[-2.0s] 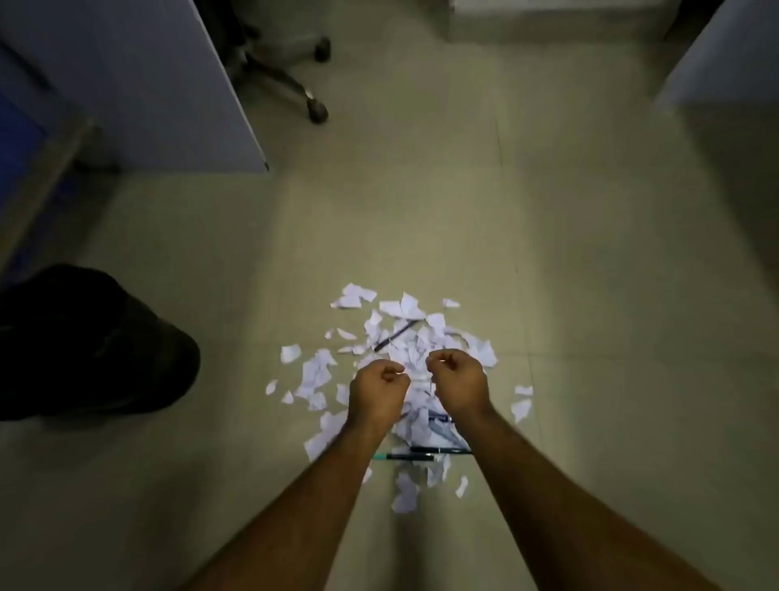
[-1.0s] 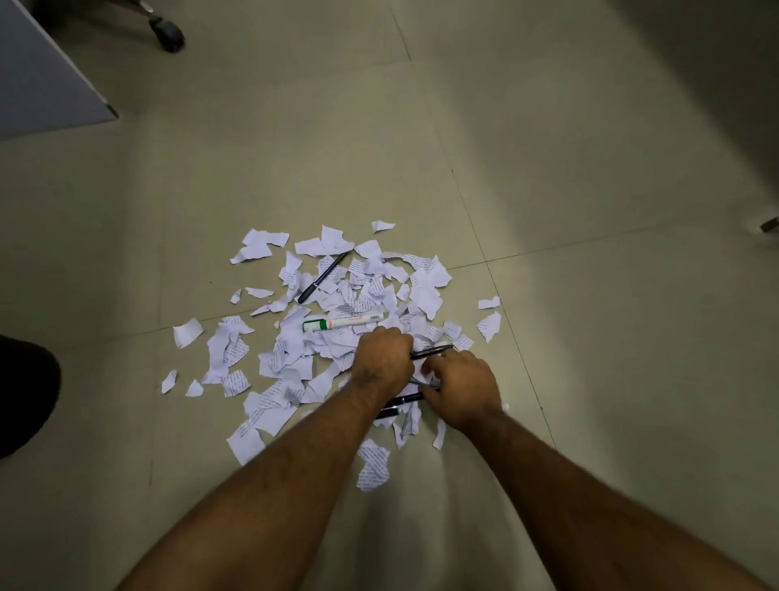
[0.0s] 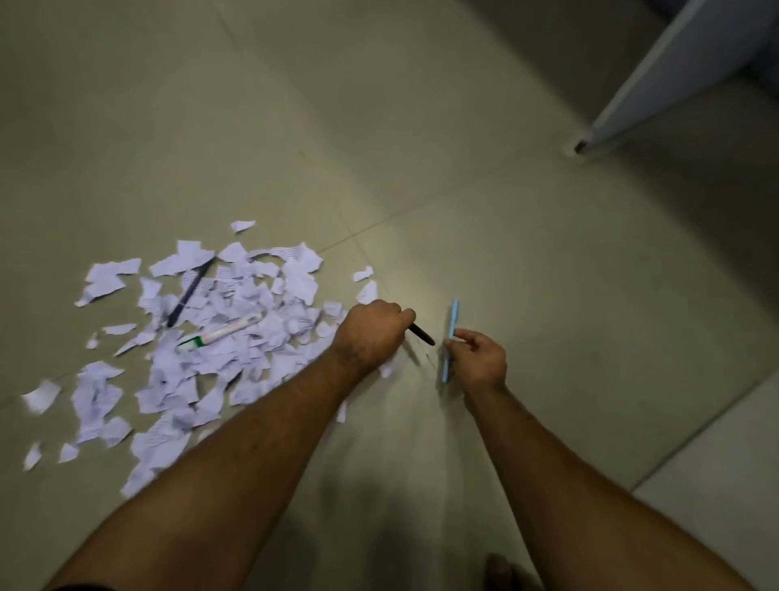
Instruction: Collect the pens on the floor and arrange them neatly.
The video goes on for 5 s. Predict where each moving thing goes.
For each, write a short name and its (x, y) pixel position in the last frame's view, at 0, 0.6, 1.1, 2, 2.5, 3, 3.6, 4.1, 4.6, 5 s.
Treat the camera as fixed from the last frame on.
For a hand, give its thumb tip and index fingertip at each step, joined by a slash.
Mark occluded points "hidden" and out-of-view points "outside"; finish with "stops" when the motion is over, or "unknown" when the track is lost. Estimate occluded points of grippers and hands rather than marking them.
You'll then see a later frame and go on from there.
black pen with silver trim: (414, 329) (452, 325) stops
light blue pen: (449, 340) (465, 339) stops
black pen with silver band: (295, 390) (295, 390) (293, 394) (341, 359) (480, 356) (482, 338) stops
dark pen with teal cap: (248, 420) (248, 420) (220, 447) (285, 341) (454, 335) (464, 325) stops
white marker with green band: (220, 333) (220, 333) (220, 333) (220, 333) (220, 333) (220, 333) (226, 328) (238, 329) (268, 284) (448, 305)
slim dark pen: (190, 292) (190, 292) (190, 292) (190, 292) (190, 292) (190, 292) (190, 292) (190, 289) (198, 271) (423, 288)
left hand: (391, 330)/(397, 324) (421, 327)/(437, 309) (286, 406)/(287, 424) (295, 351)/(290, 357) (461, 340)/(453, 345) (431, 334)/(427, 340) (206, 329)/(200, 324) (167, 317)/(169, 313) (198, 310)/(201, 308) (413, 320)/(411, 322)
right hand: (443, 344)/(447, 336) (480, 340)/(473, 334) (314, 390)/(306, 381) (337, 363)/(341, 363) (481, 353)/(484, 355) (463, 338)/(460, 331) (235, 320)/(237, 313) (252, 328)/(245, 323) (260, 315)/(275, 313) (428, 326)/(440, 330)

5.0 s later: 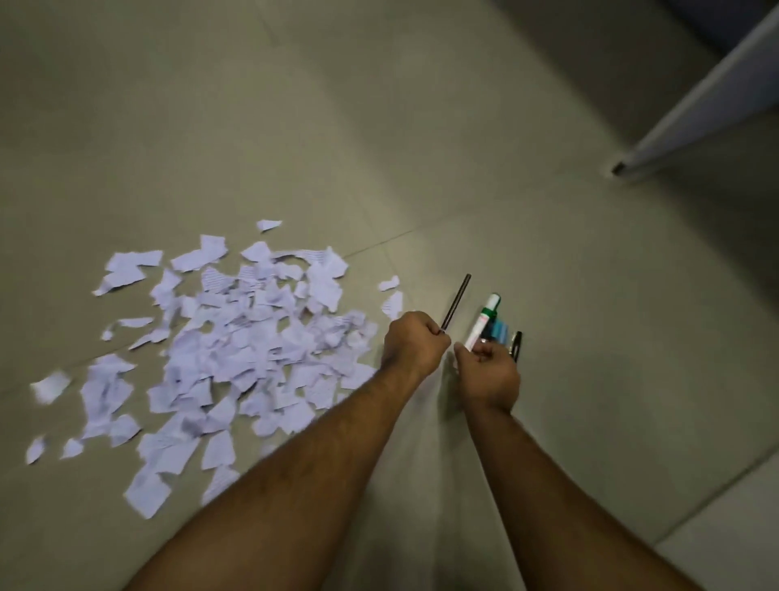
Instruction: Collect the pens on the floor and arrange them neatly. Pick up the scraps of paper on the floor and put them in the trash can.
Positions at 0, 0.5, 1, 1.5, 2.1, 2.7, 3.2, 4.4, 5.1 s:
white marker with green band: (481, 323) (466, 324) (462, 342) stops
slim dark pen: (455, 303) (448, 332) stops
bunch of white paper scraps: hidden hidden hidden hidden hidden hidden (233, 377) outside outside
left hand: (445, 337)/(441, 338) (429, 341)/(430, 340) (210, 333)/(214, 333) outside outside outside (244, 404)/(203, 361) outside outside
right hand: (459, 343)/(471, 349) (463, 345)/(467, 345) (240, 314)/(238, 319) outside outside outside (246, 396)/(253, 348) outside outside

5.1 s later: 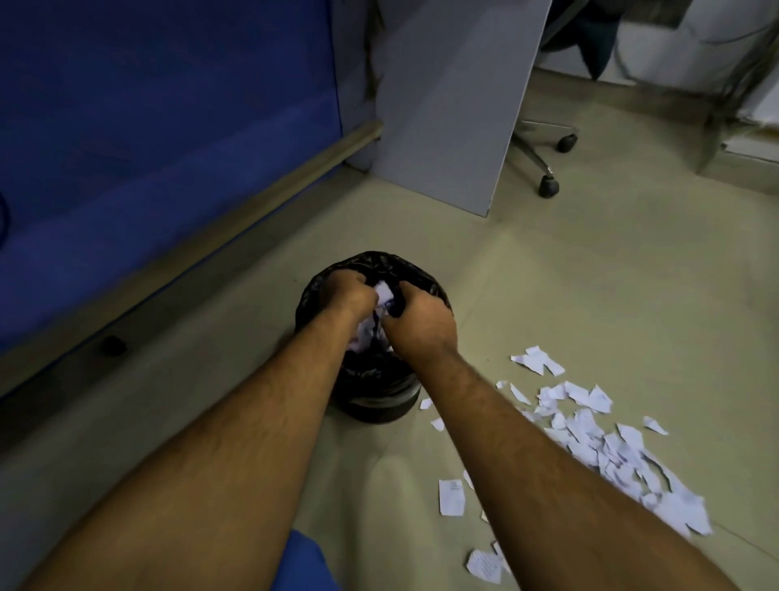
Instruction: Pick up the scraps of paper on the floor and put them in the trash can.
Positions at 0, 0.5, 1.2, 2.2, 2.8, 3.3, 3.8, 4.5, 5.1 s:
bunch of white paper scraps: hidden hidden (588, 569) (584, 560) (592, 528) (512, 324) (400, 309) hidden hidden
left hand: (369, 291)/(365, 282) (470, 299)/(473, 299) outside/(568, 513) (564, 561)/(573, 529) (551, 506)/(564, 510) (484, 310)/(478, 319) (381, 320)/(378, 302) (507, 377)/(514, 366) (601, 509)/(593, 440)
right hand: (390, 303)/(394, 299) (495, 300)/(493, 293) (592, 590)/(623, 558) (591, 582)/(590, 564) (625, 541)/(618, 537) (529, 331)/(520, 343) (398, 304)/(412, 299) (560, 368)/(552, 354) (613, 495)/(667, 475)

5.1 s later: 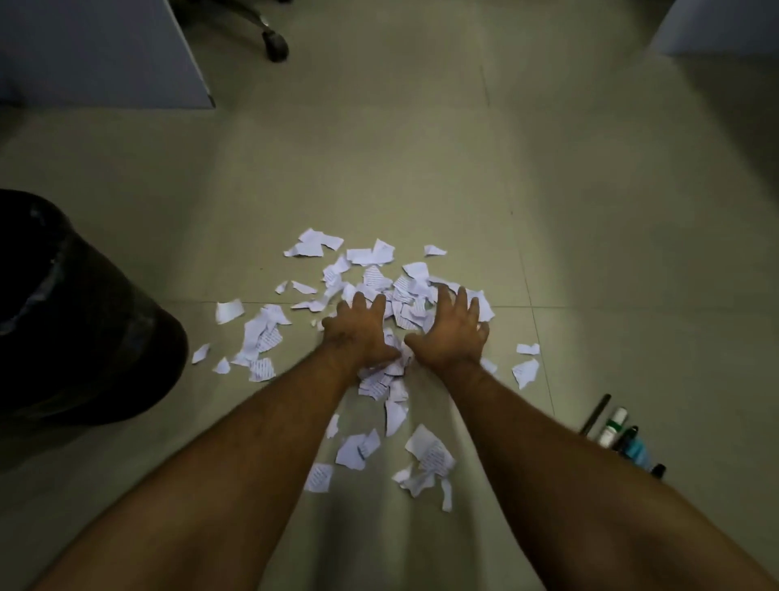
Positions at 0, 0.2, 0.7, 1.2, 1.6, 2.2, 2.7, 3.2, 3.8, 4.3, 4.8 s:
bunch of white paper scraps: (402, 314) (396, 340) (374, 361) (368, 367) (317, 307) outside outside hidden hidden hidden hidden
bunch of white paper scraps: hidden hidden hidden hidden hidden hidden hidden hidden (342, 419) (374, 390) (420, 403)
left hand: (400, 353)/(378, 294) (393, 394)/(385, 326) (363, 384)/(358, 351) (338, 376)/(346, 365) (278, 320)/(295, 320) outside outside outside (304, 402)/(310, 374) (368, 420)/(366, 380) (416, 424)/(411, 364)
right hand: (406, 334)/(444, 289) (397, 359)/(411, 320) (381, 377)/(382, 345) (392, 370)/(388, 371) (343, 314)/(329, 311) outside outside outside (345, 376)/(354, 350) (377, 405)/(387, 376) (426, 404)/(446, 364)

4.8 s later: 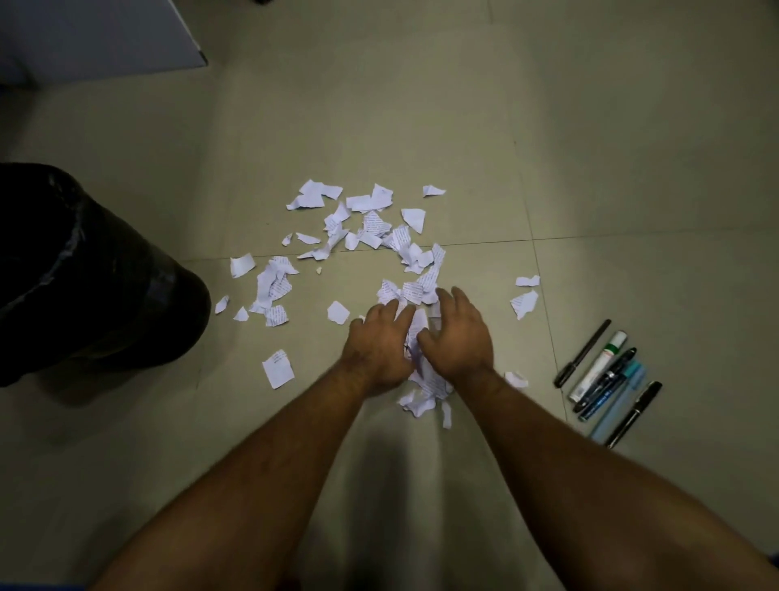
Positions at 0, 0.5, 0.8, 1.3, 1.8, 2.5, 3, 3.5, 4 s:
bunch of white paper scraps: (417, 335) (408, 330) (410, 328) (399, 322) (399, 326) (394, 334) (344, 274) (41, 149) outside
left hand: (415, 354)/(409, 301) (425, 347)/(413, 301) (419, 336)/(406, 308) (399, 348)/(381, 305) (397, 359)/(393, 307) (384, 344)/(379, 340) (317, 286)/(322, 283) (7, 151)/(7, 147) outside
right hand: (424, 336)/(444, 299) (455, 319)/(480, 290) (433, 342)/(473, 314) (413, 323)/(443, 296) (395, 348)/(407, 292) (415, 333)/(411, 334) (362, 280)/(364, 290) (66, 158)/(79, 169) outside/(10, 227)

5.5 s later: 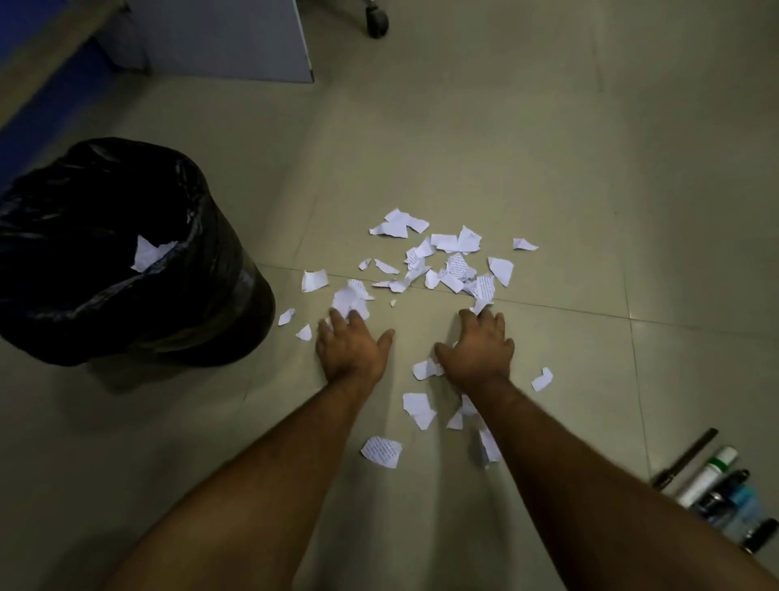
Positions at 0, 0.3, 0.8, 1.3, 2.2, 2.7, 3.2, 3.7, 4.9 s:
pile of torn white paper scraps: (426, 280) (420, 292) (419, 289) (437, 284) (453, 293) (446, 296) (430, 319) (428, 329) (429, 374)
left hand: (388, 329)/(349, 311) (364, 319)/(344, 297) (362, 299)/(338, 280) (413, 283)/(400, 269) (477, 256)/(473, 233) (514, 267)/(527, 250) (445, 280)/(444, 262) (416, 286)/(404, 270) (387, 349)/(357, 331)
right hand: (439, 345)/(466, 316) (455, 330)/(482, 307) (445, 328)/(485, 300) (448, 324)/(486, 300) (452, 320)/(491, 299) (472, 329)/(499, 300) (468, 330)/(491, 301) (475, 328)/(483, 306) (493, 380)/(532, 364)

